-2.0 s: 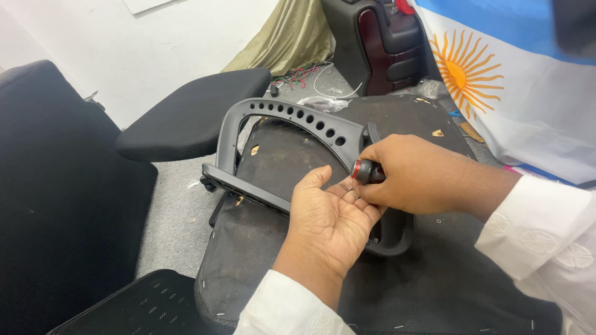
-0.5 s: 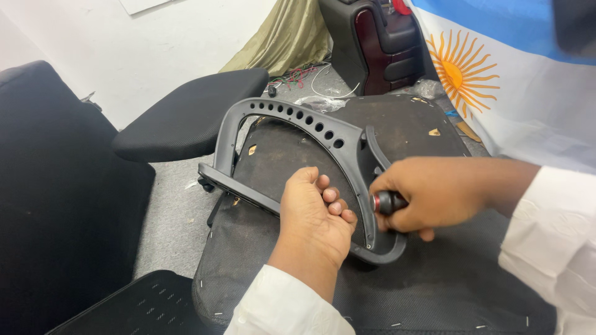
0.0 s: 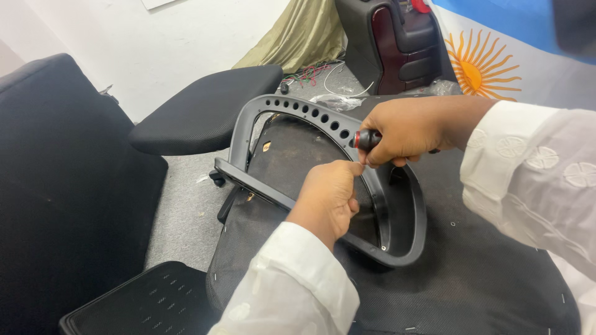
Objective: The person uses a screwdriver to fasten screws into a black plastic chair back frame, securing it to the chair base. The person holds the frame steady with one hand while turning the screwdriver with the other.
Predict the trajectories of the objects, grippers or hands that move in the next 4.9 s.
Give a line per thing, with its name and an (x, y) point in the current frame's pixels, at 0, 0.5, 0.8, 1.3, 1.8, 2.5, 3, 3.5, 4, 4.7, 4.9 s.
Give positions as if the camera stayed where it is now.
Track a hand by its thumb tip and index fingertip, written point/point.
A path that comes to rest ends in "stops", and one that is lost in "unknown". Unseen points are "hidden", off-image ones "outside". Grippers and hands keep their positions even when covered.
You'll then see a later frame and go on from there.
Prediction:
red and black screwdriver: (370, 140) (380, 141) (379, 142) (365, 184) (365, 188) (360, 188) (363, 127) (405, 104) (402, 144) stops
left hand: (360, 165)/(355, 170) (372, 166)/(369, 171) (370, 168)/(367, 173) (313, 153)/(323, 153) (315, 152)/(325, 151) (317, 155)/(326, 153) (324, 154)/(330, 154) (330, 154)/(337, 155) stops
right hand: (366, 169)/(368, 165) (365, 174)/(369, 170) (367, 178)/(381, 169) (382, 193)/(373, 183) (379, 192)/(376, 187) (375, 200)/(374, 187) (365, 148)/(353, 128) (403, 89)/(416, 34) (398, 131)/(416, 81) stops

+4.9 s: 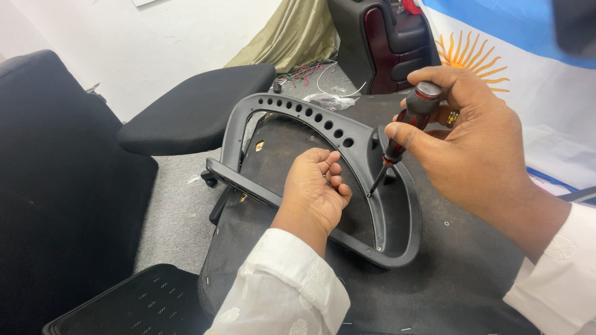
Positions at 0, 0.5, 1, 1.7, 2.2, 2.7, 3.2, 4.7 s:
red and black screwdriver: (397, 144) (393, 140) (380, 127) (383, 129) (378, 138) (380, 136) (373, 140) (378, 138)
left hand: (327, 153)/(336, 152) (339, 153)/(337, 156) (342, 155)/(348, 157) (350, 158)/(354, 159) (345, 157)/(353, 158) (349, 157)/(356, 159) (349, 157)/(350, 162) (344, 181)/(354, 179)
right hand: (393, 130)/(412, 82) (387, 127)/(408, 77) (368, 147)/(363, 74) (374, 150)/(371, 78) (378, 153)/(370, 83) (369, 154)/(368, 91) (358, 160)/(361, 91) (366, 156)/(357, 98)

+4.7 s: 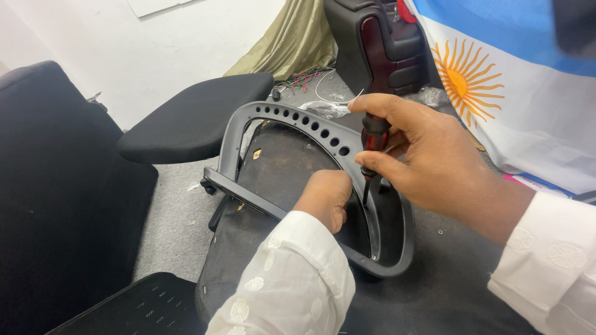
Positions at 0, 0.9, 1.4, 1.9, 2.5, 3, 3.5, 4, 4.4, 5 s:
left hand: (341, 187)/(351, 185) (351, 181)/(352, 186) stops
right hand: (362, 162)/(353, 106) (365, 155)/(355, 100) (364, 164)/(363, 106) (362, 162)/(362, 100) (362, 161)/(359, 98) (364, 158)/(360, 91) (383, 167)/(347, 117) (366, 171)/(351, 109) (366, 154)/(352, 100) (371, 158)/(350, 108)

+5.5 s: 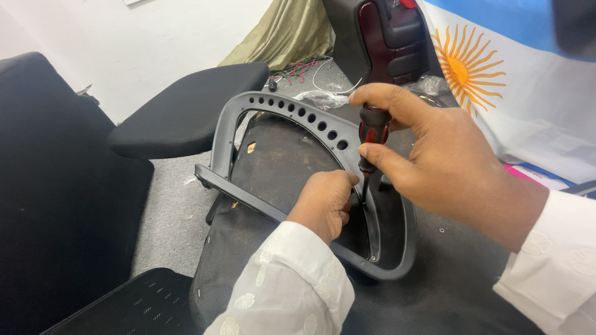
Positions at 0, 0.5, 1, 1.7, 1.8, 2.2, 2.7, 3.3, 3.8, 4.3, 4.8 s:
red and black screwdriver: (372, 140) (415, 108) (404, 174) (449, 179) (447, 181) (463, 172) (460, 180) (359, 152) (360, 161) (354, 181) (355, 177)
black plastic chair back frame: (328, 130) (327, 130) (330, 131) (339, 146) (339, 147) (357, 150) (397, 169) (397, 169) (391, 193) (388, 208) (386, 207)
left hand: (354, 176)/(352, 184) (351, 174)/(351, 182) (346, 181)/(348, 184) (377, 163)/(352, 187) (393, 177)/(355, 199) (388, 213)/(364, 216) (325, 140)/(364, 165) (314, 143)/(369, 166) (345, 182)/(343, 188) (361, 204)/(355, 205) (359, 205)/(354, 203)
right hand: (364, 152)/(355, 98) (440, 79)/(476, 15) (414, 137)/(407, 150) (443, 134)/(437, 149) (443, 135)/(436, 151) (454, 126)/(445, 140) (438, 120)/(427, 134) (343, 173)/(358, 177) (364, 182)/(374, 175) (368, 199)/(371, 183) (363, 202)/(374, 186)

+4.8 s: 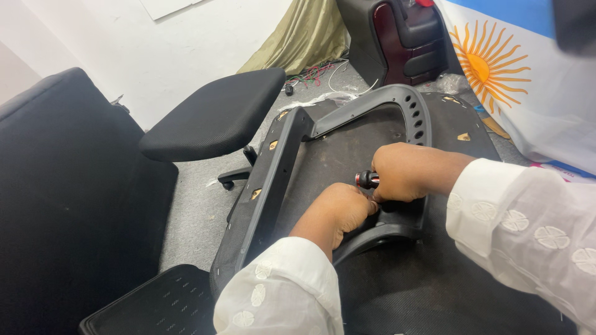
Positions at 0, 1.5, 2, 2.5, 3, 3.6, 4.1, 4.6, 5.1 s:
red and black screwdriver: (369, 179) (372, 173) (371, 173) (373, 172) (423, 133) (382, 137) stops
black plastic chair back frame: (400, 207) (402, 204) (401, 205) (403, 205) (407, 184) stops
left hand: (374, 206)/(369, 205) (374, 216)/(373, 213) (375, 213)/(375, 208) (377, 211)/(380, 205) (379, 210)/(385, 204) (381, 213)/(384, 207) (381, 213)/(382, 205) stops
right hand: (377, 203)/(389, 187) (379, 195)/(391, 193) (382, 196)/(394, 193) (383, 196)/(395, 193) (393, 105)/(389, 109) (380, 119)/(374, 56) (377, 125)/(372, 64) (380, 124)/(376, 66) (384, 124)/(383, 62)

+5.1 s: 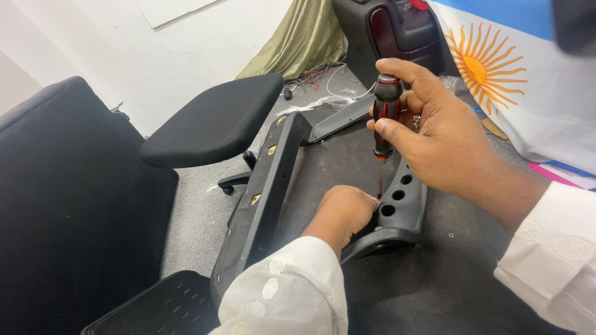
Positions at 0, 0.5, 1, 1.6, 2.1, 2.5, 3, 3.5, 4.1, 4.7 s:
red and black screwdriver: (383, 143) (384, 145) (378, 149) (351, 153) (350, 161) (353, 154) (344, 163) (340, 165) (352, 158) (359, 156)
black plastic chair back frame: (406, 187) (406, 188) (407, 189) (408, 200) (408, 199) (409, 194) (407, 203) (407, 204) (407, 204) (406, 210)
left hand: (375, 202)/(378, 208) (374, 200)/(378, 204) (373, 201)/(379, 205) (376, 203)/(378, 207) (378, 207)/(383, 217) (379, 207)/(381, 217) (380, 206)/(382, 215) (377, 211)/(379, 213) (386, 210)/(389, 217) (389, 209)/(386, 213)
right hand: (381, 127)/(378, 67) (382, 127)/(380, 69) (372, 140)/(364, 81) (346, 167)/(314, 122) (351, 180)/(309, 141) (353, 173)/(314, 128) (348, 184)/(303, 144) (348, 183)/(296, 144) (346, 181)/(315, 135) (356, 171)/(315, 125)

